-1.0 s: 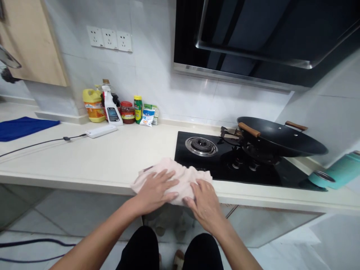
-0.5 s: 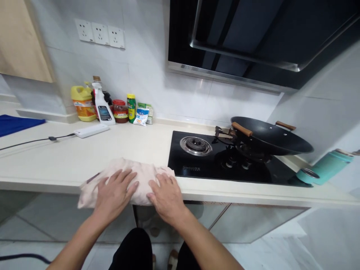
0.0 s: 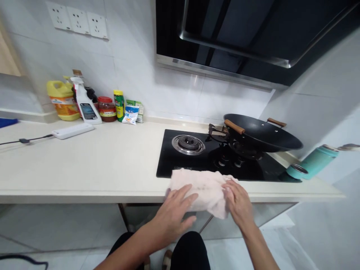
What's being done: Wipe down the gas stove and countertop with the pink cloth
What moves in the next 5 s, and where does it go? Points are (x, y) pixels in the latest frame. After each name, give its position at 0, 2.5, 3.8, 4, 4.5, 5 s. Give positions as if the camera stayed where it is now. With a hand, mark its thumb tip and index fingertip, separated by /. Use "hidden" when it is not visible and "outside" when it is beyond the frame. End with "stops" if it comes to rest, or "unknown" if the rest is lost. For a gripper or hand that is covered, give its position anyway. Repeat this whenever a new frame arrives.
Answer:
pink cloth: (201, 191) (214, 150) (211, 169) (201, 170) (196, 180) (249, 188)
left hand: (190, 217)/(197, 197) (166, 179)/(167, 175) (166, 181)/(167, 177) (167, 179)/(167, 174) (164, 174)/(164, 171) (166, 176)/(166, 174)
right hand: (226, 189)/(222, 187) (200, 138)/(201, 141) (203, 166)/(206, 157) (188, 170)/(191, 161) (190, 185)/(191, 173) (244, 181)/(250, 180)

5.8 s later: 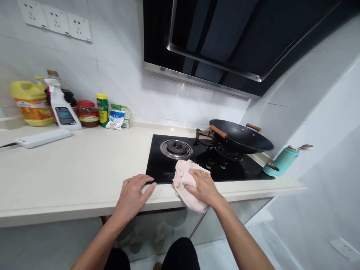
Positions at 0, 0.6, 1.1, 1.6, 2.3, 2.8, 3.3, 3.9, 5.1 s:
pink cloth: (190, 184) (206, 186) (197, 152) (194, 156) (148, 162) (149, 138) (127, 141) (77, 156) (89, 173)
left hand: (155, 184)/(154, 181) (154, 184)/(155, 181) (153, 185)/(154, 182) (149, 182)/(151, 177) (94, 185)/(95, 180) (52, 192)/(56, 182) unknown
right hand: (186, 185)/(186, 174) (203, 183)/(207, 180) (199, 140)/(205, 136) (188, 155)/(192, 151) (141, 160)/(145, 155) (145, 136)/(151, 134) (118, 141)/(126, 136) (61, 157)/(72, 147) (195, 189)/(191, 181)

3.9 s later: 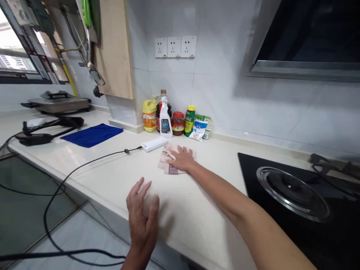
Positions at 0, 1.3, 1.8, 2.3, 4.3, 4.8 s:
pink cloth: (174, 160) (186, 187) (212, 154) (230, 162) (145, 224) outside
left hand: (154, 197)/(152, 182) (207, 191)/(191, 169) (232, 155)/(217, 145) (250, 165)/(237, 156) (158, 217)/(132, 220) outside/(250, 261)
right hand: (166, 161)/(170, 151) outside unknown

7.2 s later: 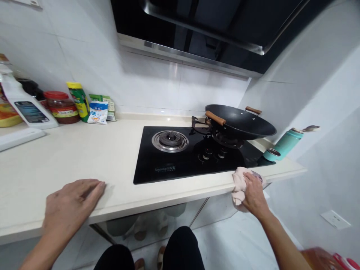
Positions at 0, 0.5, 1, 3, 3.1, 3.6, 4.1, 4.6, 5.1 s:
pink cloth: (246, 187) (247, 167) (225, 176) (204, 142) (202, 141) (166, 158) (177, 170) (252, 173) (188, 176)
right hand: (236, 191)/(239, 177) (249, 158)/(256, 149) (218, 170)/(219, 166) (207, 153)/(205, 146) (202, 149)/(202, 144) (154, 171)/(163, 163) (174, 180)/(178, 169) (246, 170)/(254, 174) (185, 184)/(191, 182)

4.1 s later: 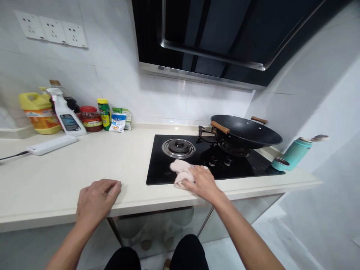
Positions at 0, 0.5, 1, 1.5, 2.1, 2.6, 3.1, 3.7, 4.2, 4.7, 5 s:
pink cloth: (186, 174) (260, 181) (195, 180) (193, 172) (184, 168) (131, 203) (214, 190) (170, 183) (163, 202) (239, 191) (269, 184)
left hand: (118, 184)/(118, 187) (119, 184)/(120, 187) (119, 184)/(120, 187) (117, 186)/(119, 189) (118, 185)/(121, 187) (107, 182)/(111, 182) (117, 183)/(118, 185) (116, 181)/(117, 184) (116, 181)/(115, 185) (120, 181)/(116, 183) (121, 181)/(117, 184)
right hand: (182, 182)/(186, 173) (253, 177)/(262, 182) (192, 187)/(198, 186) (199, 157)/(196, 156) (169, 169)/(177, 159) (111, 224)/(115, 204) (210, 187)/(210, 183) (157, 186)/(157, 178) (163, 206)/(153, 204) (237, 200)/(233, 187) (271, 195)/(271, 181)

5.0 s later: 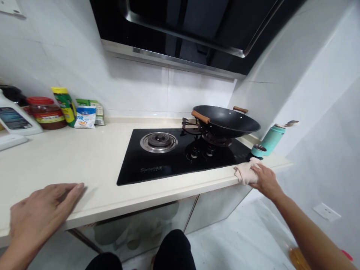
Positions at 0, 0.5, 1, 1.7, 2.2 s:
pink cloth: (248, 172) (212, 184) (101, 215) (56, 229) (129, 213)
left hand: (80, 187)/(79, 191) (82, 190)/(83, 194) (48, 216)/(62, 208) (64, 236)/(42, 217) (128, 225)/(129, 203)
right hand: (250, 181)/(250, 168) (210, 191)/(206, 179) (92, 224)/(85, 211) (84, 246)/(61, 216) (162, 213)/(151, 202)

